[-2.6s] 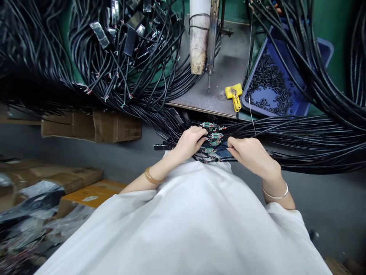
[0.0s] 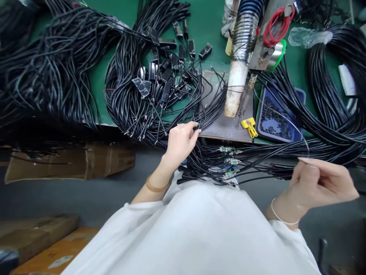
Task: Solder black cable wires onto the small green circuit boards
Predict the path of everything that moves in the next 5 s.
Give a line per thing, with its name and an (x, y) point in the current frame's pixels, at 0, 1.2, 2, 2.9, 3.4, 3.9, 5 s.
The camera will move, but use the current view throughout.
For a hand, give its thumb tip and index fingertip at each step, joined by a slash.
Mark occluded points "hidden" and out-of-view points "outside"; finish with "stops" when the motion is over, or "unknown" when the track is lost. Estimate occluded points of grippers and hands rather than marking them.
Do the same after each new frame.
thin silver solder wire: (289, 122) (289, 138) (274, 84) (295, 92) (315, 99) (262, 124) (261, 120)
green circuit board with black cable: hidden hidden (236, 155) (239, 148) (240, 144) (240, 144) (242, 134)
black cable with stripped wire ends: (194, 128) (195, 115) (224, 155) (228, 137) (228, 143) (229, 137) (229, 132)
left hand: (199, 129)/(199, 125) (206, 112)/(206, 114) (235, 159)/(239, 157) (237, 143)/(232, 144) (240, 144)/(235, 151) (241, 142)/(233, 148) (239, 134)/(233, 145)
right hand: (301, 159)/(293, 153) (288, 214)/(277, 208) (289, 88)/(292, 90) unknown

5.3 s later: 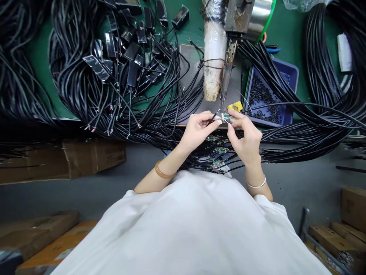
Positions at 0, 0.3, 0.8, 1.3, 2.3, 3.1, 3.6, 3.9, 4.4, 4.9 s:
thin silver solder wire: (247, 102) (246, 103) (247, 97) (247, 96) (247, 97) (244, 102) (256, 95) (250, 101) (249, 99) (247, 100)
green circuit board with black cable: (226, 118) (225, 117) (225, 113) (225, 112) (225, 112) (222, 114) (234, 132) (235, 138) (233, 133) (228, 129)
black cable with stripped wire ends: (211, 118) (207, 117) (207, 114) (205, 112) (206, 111) (204, 113) (213, 125) (211, 131) (209, 129) (211, 133)
left hand: (224, 123)/(223, 124) (219, 118)/(218, 125) (219, 116)/(219, 120) (218, 114)/(218, 119) (218, 116)/(217, 120) (214, 118)/(214, 122) (224, 129)/(223, 135) (222, 127)/(220, 136) (216, 125)/(217, 131) (222, 130)/(223, 138)
right hand: (229, 127)/(230, 129) (229, 126)/(228, 128) (228, 124)/(227, 125) (226, 123)/(225, 125) (226, 124)/(226, 127) (224, 123)/(224, 127) (239, 127)/(243, 129) (235, 130)/(241, 133) (234, 127)/(240, 130) (232, 124)/(237, 127)

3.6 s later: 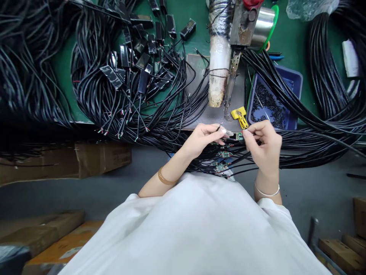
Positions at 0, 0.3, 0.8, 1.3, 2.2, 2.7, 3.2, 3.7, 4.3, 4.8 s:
thin silver solder wire: (260, 102) (253, 108) (252, 105) (250, 106) (244, 96) (253, 120) (251, 122) hidden hidden hidden
green circuit board with black cable: (238, 137) (238, 143) (236, 138) (231, 135) (232, 136) (233, 138) (231, 137) (231, 136) (229, 130) (228, 131)
black cable with stripped wire ends: (217, 130) (215, 136) (212, 134) (215, 138) (217, 139) (218, 139) (217, 138) (215, 136) (213, 133) (213, 134)
left hand: (228, 134)/(226, 140) (225, 132)/(224, 141) (220, 130)/(221, 136) (226, 135)/(226, 143) (229, 139)/(227, 143) (228, 139)/(227, 144) (228, 140)/(227, 143) (227, 139)/(224, 143) (225, 133)/(222, 137) (224, 133)/(220, 140)
right hand: (243, 132)/(246, 135) (239, 136)/(244, 138) (237, 132)/(244, 136) (235, 129)/(240, 133) (233, 130)/(237, 133) (237, 145)/(234, 143) (232, 143)/(229, 140) (264, 146)/(269, 141) (232, 137)/(232, 138) (228, 136)/(231, 138)

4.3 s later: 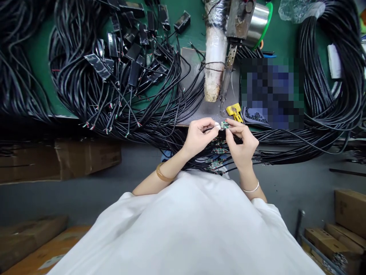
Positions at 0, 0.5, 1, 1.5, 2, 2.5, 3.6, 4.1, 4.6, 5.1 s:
green circuit board with black cable: (225, 125) (224, 126) (224, 125) (224, 126) (224, 126) (224, 123) (223, 115) stops
black cable with stripped wire ends: (209, 128) (209, 129) (208, 129) (208, 130) (209, 130) (208, 126) (209, 118) stops
left hand: (220, 129)/(218, 133) (219, 128)/(216, 135) (221, 128)/(216, 136) (222, 128)/(215, 137) (221, 129)/(216, 137) (217, 126)/(218, 130) (216, 116)/(218, 120) stops
right hand: (227, 132)/(227, 133) (224, 131)/(226, 133) (224, 131)/(226, 134) (224, 131)/(227, 134) (226, 130)/(228, 133) (225, 131)/(225, 134) (227, 125)/(226, 129) stops

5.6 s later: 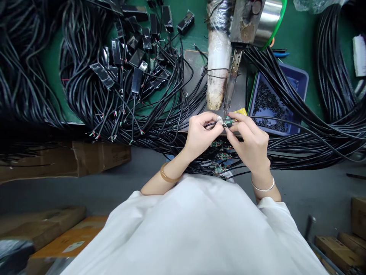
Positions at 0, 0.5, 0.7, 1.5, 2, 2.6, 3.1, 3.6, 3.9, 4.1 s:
thin silver solder wire: hidden hidden hidden hidden hidden hidden hidden (248, 99) (248, 115) (247, 116)
green circuit board with black cable: (228, 122) (228, 125) (227, 131) (227, 125) (228, 122) (227, 125) (228, 122) (228, 134) (210, 147) (210, 147)
black cable with stripped wire ends: (210, 125) (210, 126) (211, 129) (210, 125) (210, 122) (210, 124) (210, 122) (211, 134) hidden hidden
left hand: (220, 123)/(222, 127) (222, 128)/(223, 129) (222, 132)/(223, 135) (221, 128)/(219, 132) (221, 125)/(221, 126) (219, 126)/(219, 130) (221, 124)/(221, 128) (222, 137)/(223, 141) (189, 145)/(193, 134) (135, 126)/(149, 119)
right hand: (230, 130)/(230, 135) (231, 132)/(231, 138) (236, 135)/(232, 135) (229, 135)/(228, 138) (229, 132)/(229, 134) (229, 135)/(230, 138) (229, 131)/(229, 135) (234, 137)/(235, 136) (239, 158)/(239, 157) (239, 159)/(239, 158)

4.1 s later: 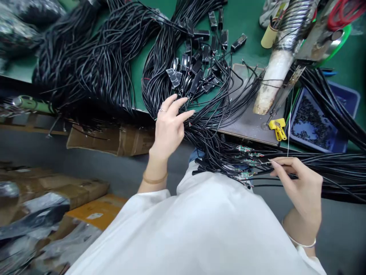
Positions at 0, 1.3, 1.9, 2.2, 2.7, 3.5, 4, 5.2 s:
thin silver solder wire: (289, 126) (295, 110) (299, 120) (293, 136) hidden hidden hidden hidden
green circuit board with black cable: hidden (266, 141) (268, 140) (265, 138) (266, 132) (268, 129) stops
black cable with stripped wire ends: hidden (248, 142) (247, 138) (248, 134) (247, 131) (250, 129) stops
left hand: (188, 119)/(199, 115) (265, 144)/(262, 147) (261, 141)/(257, 143) (263, 138)/(257, 140) (264, 132)/(259, 136) (264, 131)/(262, 131) (265, 130)/(264, 131) (267, 130)/(262, 131)
right hand: (274, 166)/(274, 165) (270, 138)/(271, 142) (292, 145)/(291, 140) (289, 156)/(297, 151) (267, 140)/(268, 142) (270, 137)/(270, 141) stops

